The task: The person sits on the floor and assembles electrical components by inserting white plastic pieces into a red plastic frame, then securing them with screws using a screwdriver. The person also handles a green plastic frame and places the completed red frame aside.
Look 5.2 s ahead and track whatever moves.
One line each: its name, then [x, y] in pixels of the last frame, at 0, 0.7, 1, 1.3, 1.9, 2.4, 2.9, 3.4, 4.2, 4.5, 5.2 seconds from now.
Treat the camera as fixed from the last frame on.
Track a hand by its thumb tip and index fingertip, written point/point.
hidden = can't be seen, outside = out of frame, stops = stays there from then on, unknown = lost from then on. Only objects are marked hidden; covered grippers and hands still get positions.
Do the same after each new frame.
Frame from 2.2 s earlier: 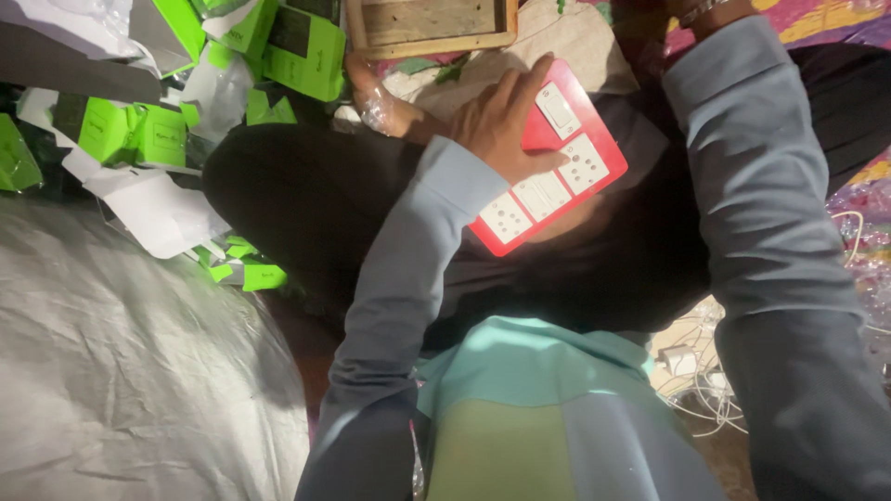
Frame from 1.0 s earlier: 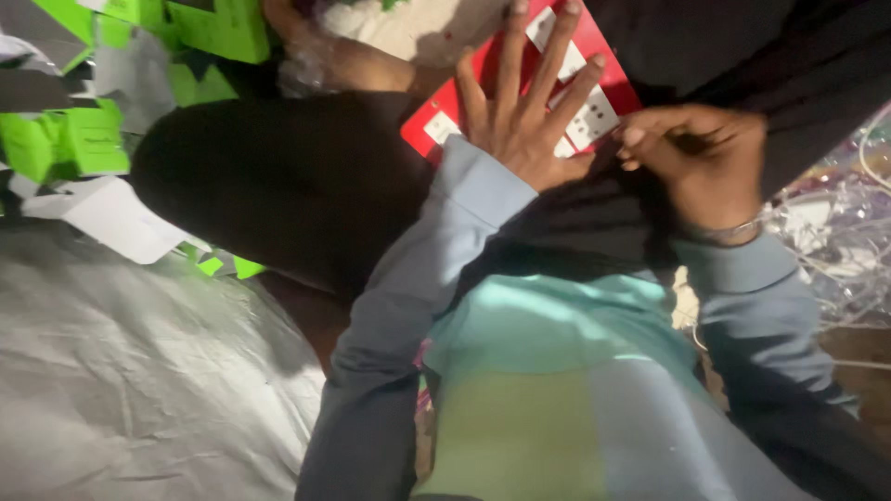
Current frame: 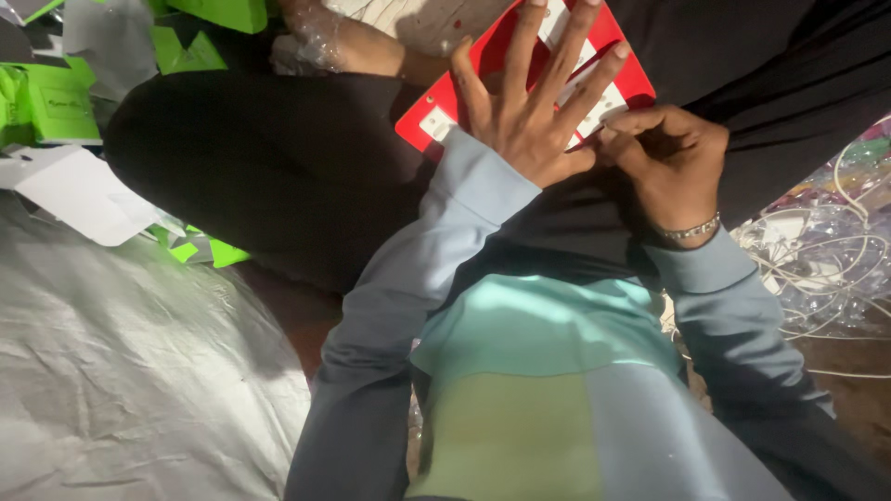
red switchboard plate with white sockets: [526, 81] [534, 82] [539, 94] [554, 69] [572, 6] outside outside outside outside outside outside
left hand: [580, 129]/[621, 47] [607, 141]/[627, 66] [603, 162]/[609, 141] [595, 161]/[601, 144] [531, 108]/[530, 46] outside outside outside outside outside outside
right hand: [612, 133]/[616, 133] [612, 135]/[636, 100] [618, 148]/[636, 111] [628, 151]/[643, 101] [620, 145]/[631, 65] outside outside outside outside outside outside

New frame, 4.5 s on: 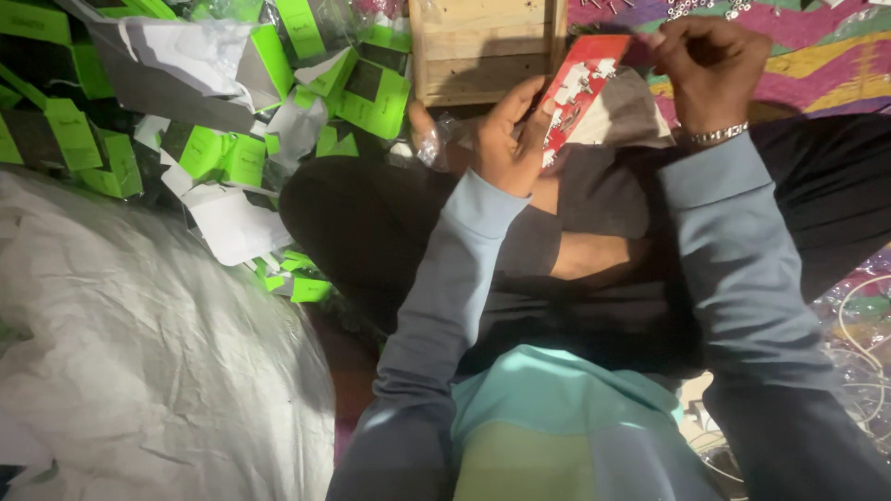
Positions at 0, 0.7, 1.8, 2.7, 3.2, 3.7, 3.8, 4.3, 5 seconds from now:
red switchboard plate with white sockets: [575, 90] [574, 87] [583, 98] [570, 92] [571, 93] [592, 99] [598, 99] [634, 147] [471, 38]
left hand: [548, 110]/[547, 81] [553, 111]/[556, 81] [564, 125]/[563, 96] [556, 126]/[556, 93] [553, 127]/[553, 85] [580, 140]/[575, 98] [597, 140]/[591, 97] [638, 233]/[649, 135] [481, 104]/outside
right hand: [659, 35]/[663, 37] [571, 103]/[575, 90] [604, 78]/[609, 82] [579, 96]/[593, 77] [589, 74]/[599, 70] [615, 88]/[623, 74] [641, 71]/[645, 61] [702, 156]/[719, 140] [628, 99]/[628, 87]

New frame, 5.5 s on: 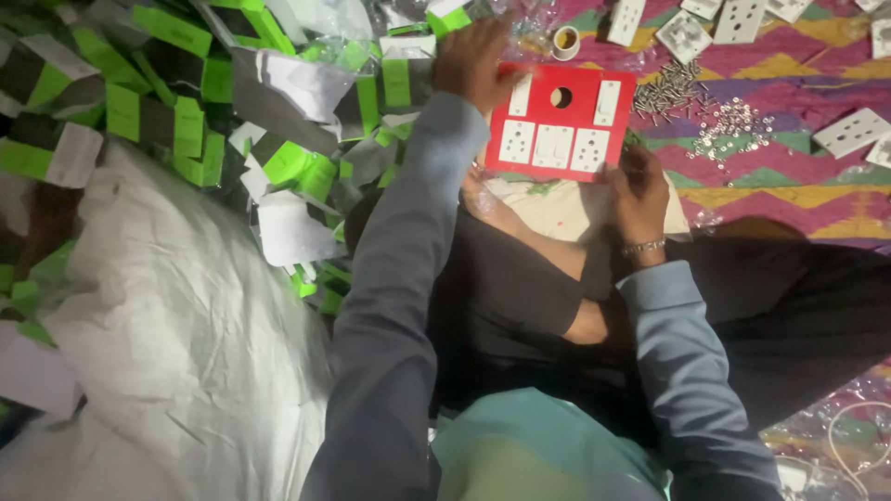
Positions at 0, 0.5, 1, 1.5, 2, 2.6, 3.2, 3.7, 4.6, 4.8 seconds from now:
red switchboard plate with white sockets: [560, 122] [558, 121] [547, 119] [554, 114] [600, 170] outside outside outside outside outside
shallow wooden box: [560, 131] [549, 126] [547, 128] [553, 125] [597, 180] outside outside outside outside outside
left hand: [533, 85]/[519, 20] [448, 52]/[447, 27] [532, 81]/[488, 61] [548, 107]/[528, 55] [569, 157]/[575, 118] [584, 166]/[584, 156] [483, 187]/[483, 176] [485, 195]/[511, 154] [467, 145]/[471, 131] [500, 134]/[522, 89]
right hand: [614, 166]/[632, 143] [606, 175]/[616, 156] [584, 178]/[615, 134] [625, 168]/[654, 120] [706, 192]/[721, 159] outside outside outside [691, 185]/[692, 157] [670, 196]/[682, 162]

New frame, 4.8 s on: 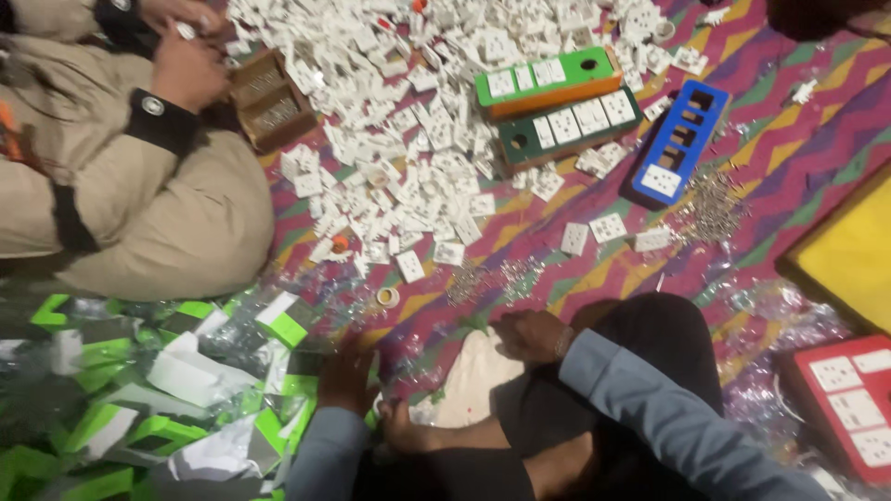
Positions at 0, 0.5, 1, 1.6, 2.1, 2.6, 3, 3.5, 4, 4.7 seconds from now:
green and black cardboard carton: hidden hidden [294, 380] [294, 396] [335, 378] stops
left hand: [377, 385]/[371, 348] [383, 390]/[369, 344] [328, 403]/[305, 364] [301, 432]/[277, 402] [401, 386]/[393, 384] [400, 394]/[389, 401] [391, 394]/[384, 395] [395, 387]/[387, 392] [435, 389]/[430, 384] [473, 371]/[454, 365]

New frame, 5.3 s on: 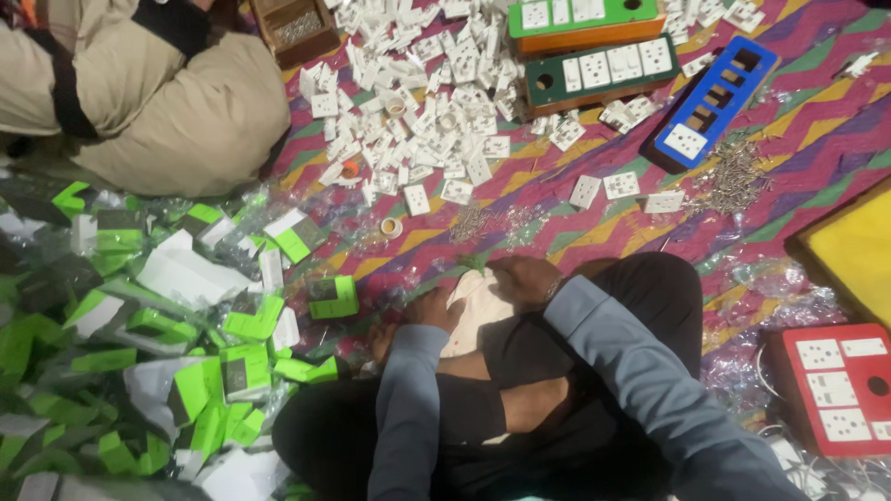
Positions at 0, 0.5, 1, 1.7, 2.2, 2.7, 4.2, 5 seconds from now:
green two-slot frame on orange box: hidden hidden hidden hidden hidden outside [392, 264] [380, 273]
second green frame on orange box: hidden hidden hidden hidden hidden hidden [361, 290] [372, 306]
left hand: [463, 301]/[448, 285] [471, 301]/[455, 283] [494, 233]/[488, 227] [592, 189]/[573, 162] [597, 194]/[575, 170] [585, 184]/[576, 154] [327, 262]/[357, 238] [358, 262]/[369, 250]
right hand: [493, 287]/[487, 264] [496, 289]/[493, 263] [641, 84]/[624, 54] unknown

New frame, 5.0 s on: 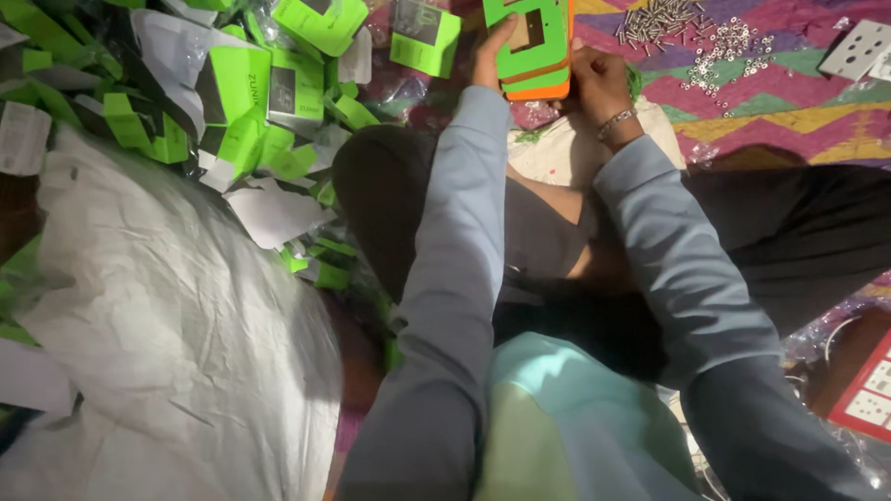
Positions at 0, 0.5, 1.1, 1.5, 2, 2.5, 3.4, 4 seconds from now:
green two-slot frame on orange box: [528, 33] [553, 35] [562, 39] [591, 104] [634, 165] [667, 125] [658, 136] [665, 138]
second green frame on orange box: [536, 81] [573, 51] stops
left hand: outside [551, 29]/[542, 1] [533, 16]/outside [568, 103]/[567, 48] [636, 150]/[649, 123] [640, 126]/[625, 69] [624, 121]/[632, 95] [633, 124]/[642, 99]
right hand: [573, 36]/[565, 66] [604, 52]/[594, 53] [589, 85]/[604, 33] [653, 150]/[635, 105] [669, 164]/[664, 119] [695, 138]/[740, 67] [679, 151]/[712, 99] [650, 184]/[713, 98]

